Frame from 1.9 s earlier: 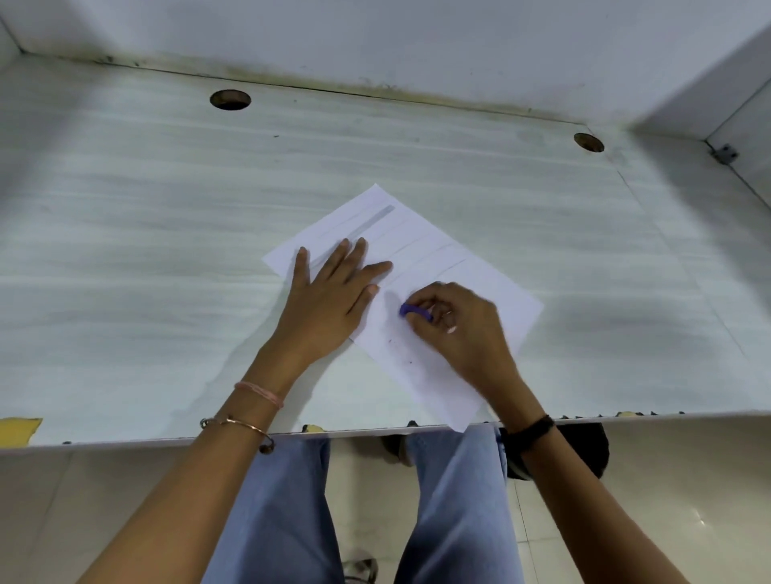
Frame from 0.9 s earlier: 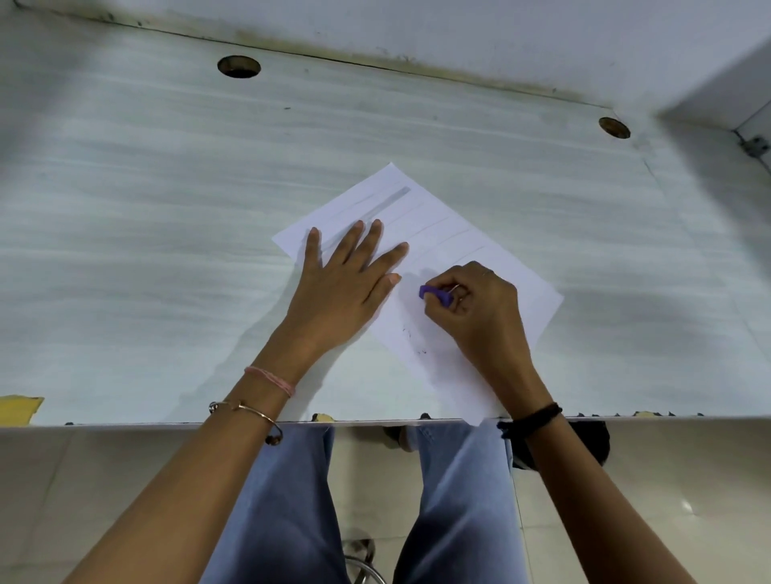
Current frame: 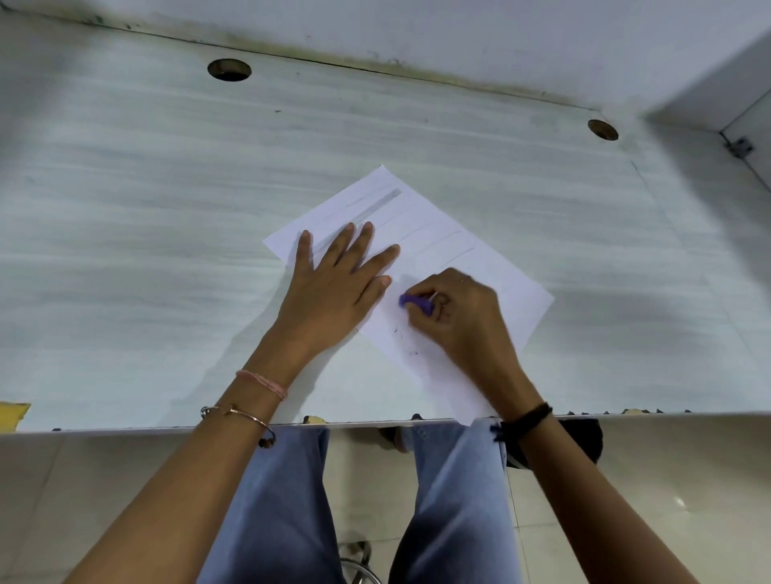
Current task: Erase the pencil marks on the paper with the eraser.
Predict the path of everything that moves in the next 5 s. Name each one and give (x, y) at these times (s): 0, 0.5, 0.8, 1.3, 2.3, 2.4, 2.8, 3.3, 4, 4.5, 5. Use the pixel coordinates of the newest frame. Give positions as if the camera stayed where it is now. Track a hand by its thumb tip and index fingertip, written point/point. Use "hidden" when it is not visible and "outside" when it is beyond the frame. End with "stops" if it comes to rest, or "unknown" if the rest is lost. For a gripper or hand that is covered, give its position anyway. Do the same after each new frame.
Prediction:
purple eraser: (416, 302) (441, 282) (393, 327) (388, 329) (429, 312) (424, 319) (439, 300) (423, 310) (462, 277) (437, 296) (468, 275)
white sheet of paper: (412, 284) (412, 284) (412, 284) (412, 284) (394, 317) stops
left hand: (383, 276)/(393, 240) (381, 277)/(393, 241) (382, 275)/(393, 241) (382, 277)/(393, 246) (412, 267)/(432, 245) stops
right hand: (412, 309)/(408, 300) (437, 289)/(435, 281) (391, 333)/(388, 325) (387, 336)/(383, 328) (428, 317)/(425, 306) (422, 323)/(420, 310) (434, 305)/(432, 295) (422, 316)/(419, 304) (457, 280)/(455, 276) (435, 301)/(433, 293) (463, 279)/(459, 273)

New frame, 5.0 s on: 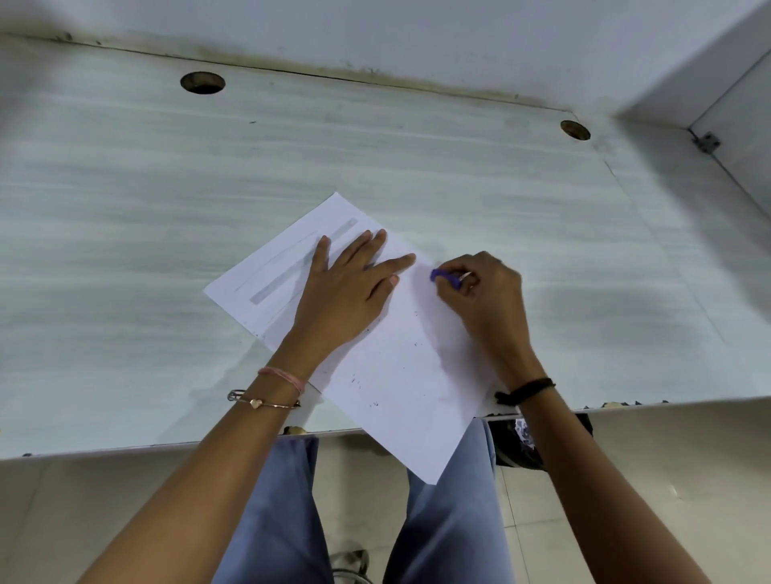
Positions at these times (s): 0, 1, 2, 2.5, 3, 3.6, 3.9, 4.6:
purple eraser: (446, 278) (441, 280) (382, 315) (357, 338) (370, 330) (367, 336) (397, 294) (362, 346)
white sheet of paper: (371, 323) (374, 324) (394, 308) stops
left hand: (389, 271)/(410, 248) (376, 269)/(394, 234) (354, 286)/(356, 253) stops
right hand: (441, 282)/(437, 276) (437, 283)/(436, 278) (379, 318)/(376, 312) (353, 344)/(350, 338) (368, 334)/(365, 325) (365, 340)/(361, 331) (394, 298)/(390, 291) (361, 350)/(356, 342)

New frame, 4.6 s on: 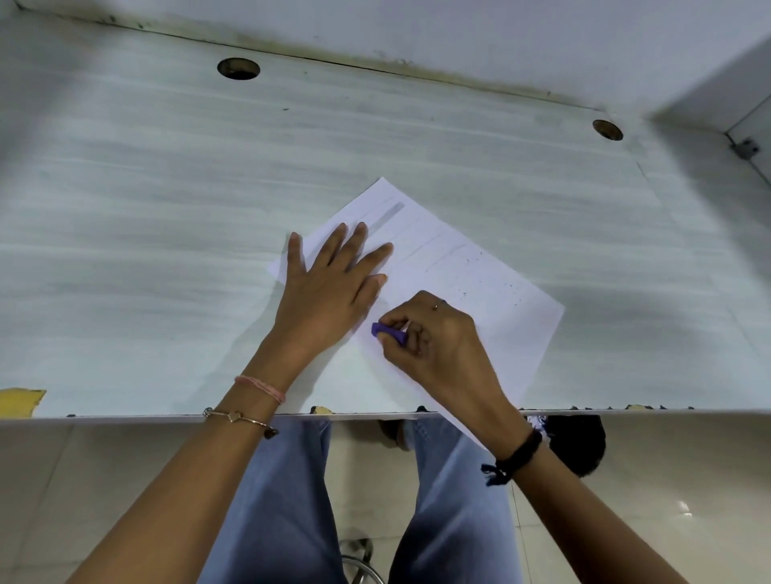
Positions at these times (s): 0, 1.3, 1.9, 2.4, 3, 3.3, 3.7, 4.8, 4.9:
purple eraser: (389, 332) (452, 277) (429, 297) (444, 282) (449, 276) (462, 257) (456, 240) (373, 286) (386, 266)
white sheet of paper: (423, 299) (413, 328) (413, 328) (413, 328) (413, 328) (418, 309) (429, 272) (429, 262) (429, 262)
left hand: (377, 273)/(387, 237) (408, 264)/(422, 236) (409, 266)/(423, 236) (407, 265)/(423, 236) (408, 265)/(423, 235) (413, 247)/(430, 221) (418, 204)/(429, 178) (370, 222)/(381, 194) (370, 224)/(380, 194)
right hand: (388, 337)/(383, 329) (448, 277)/(447, 273) (427, 298)/(426, 294) (440, 284)/(439, 280) (445, 278)/(446, 275) (458, 260)/(455, 256) (456, 245)/(451, 238) (369, 292)/(366, 285) (385, 268)/(381, 261)

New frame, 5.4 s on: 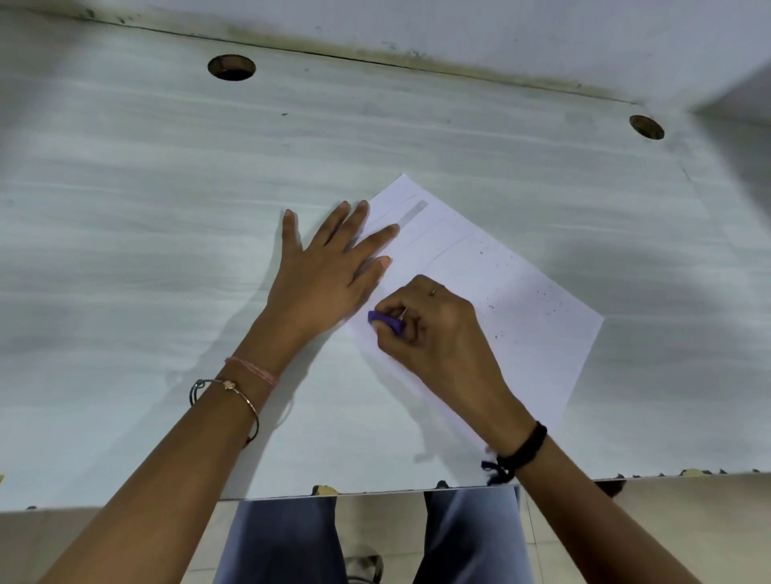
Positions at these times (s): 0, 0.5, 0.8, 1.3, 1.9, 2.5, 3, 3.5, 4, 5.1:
purple eraser: (385, 320) (422, 285) (420, 287) (402, 309) (410, 295) (444, 265) (455, 252) (437, 269) (473, 238) (453, 249)
left hand: (379, 252)/(392, 217) (381, 253)/(392, 217) (381, 253)/(392, 218) (380, 254)/(392, 216) (380, 254)/(392, 217) (391, 244)/(407, 217) (397, 243)/(418, 214) (399, 244)/(419, 215) (397, 243)/(418, 213) (409, 235)/(431, 208)
right hand: (384, 325)/(382, 320) (419, 287)/(419, 281) (415, 290)/(415, 284) (402, 313)/(399, 309) (409, 298)/(409, 295) (439, 270)/(439, 267) (449, 255)/(447, 252) (434, 272)/(430, 269) (470, 240)/(468, 235) (450, 253)/(447, 249)

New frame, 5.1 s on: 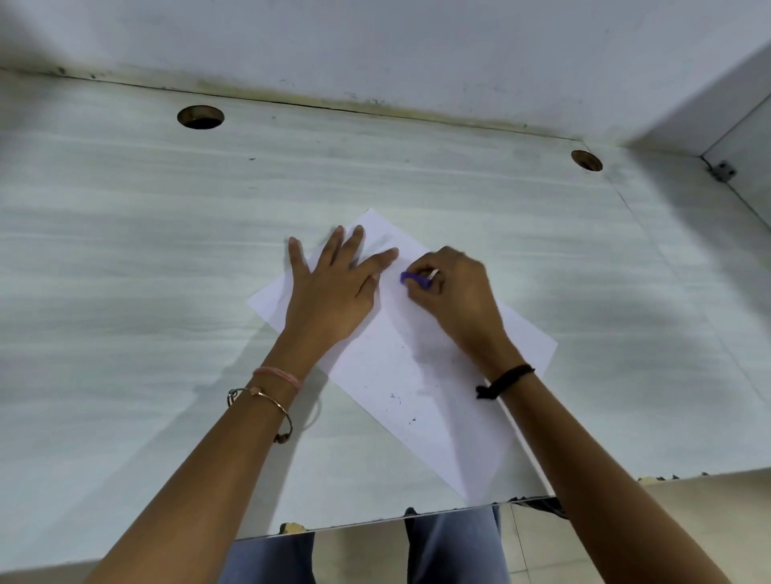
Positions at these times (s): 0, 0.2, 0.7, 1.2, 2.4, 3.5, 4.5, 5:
purple eraser: (414, 279) (446, 259) (429, 273) (451, 258) (449, 259) (412, 273) (323, 339) (343, 315)
left hand: (372, 268)/(392, 241) (370, 267)/(392, 240) (371, 267)/(393, 240) (369, 266)/(391, 240) (357, 265)/(380, 236) (359, 262)/(380, 235) (306, 280)/(315, 250) (310, 280)/(314, 252)
right hand: (411, 283)/(408, 279) (441, 262)/(440, 260) (426, 274)/(424, 272) (447, 262)/(445, 258) (444, 261)/(444, 258) (408, 278)/(406, 273) (320, 342)/(319, 337) (339, 320)/(338, 318)

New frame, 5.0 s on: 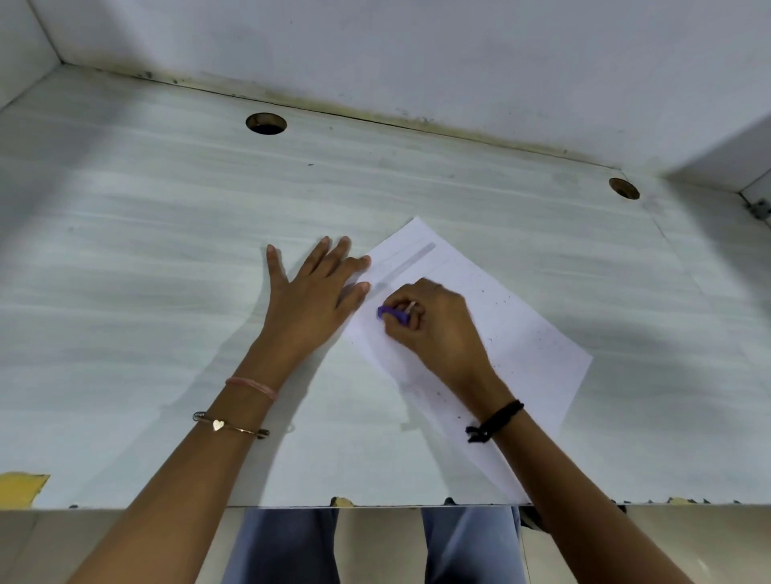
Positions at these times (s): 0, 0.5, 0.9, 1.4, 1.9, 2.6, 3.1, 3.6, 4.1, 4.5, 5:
purple eraser: (393, 314) (385, 318) (376, 326) (416, 293) (416, 292) (436, 283) (455, 267) (448, 272) (424, 287) (428, 281) (455, 259)
left hand: (363, 280)/(366, 254) (362, 281)/(365, 251) (361, 281)/(364, 251) (363, 282)/(365, 250) (362, 281)/(365, 251) (388, 272)/(398, 237) (393, 273)/(412, 247) stops
right hand: (389, 318)/(388, 316) (383, 319)/(384, 319) (373, 328)/(373, 327) (411, 298)/(410, 296) (412, 295)/(410, 293) (432, 289)/(430, 285) (450, 270)/(449, 266) (442, 275)/(442, 274) (421, 290)/(420, 287) (425, 284)/(423, 281) (451, 262)/(450, 259)

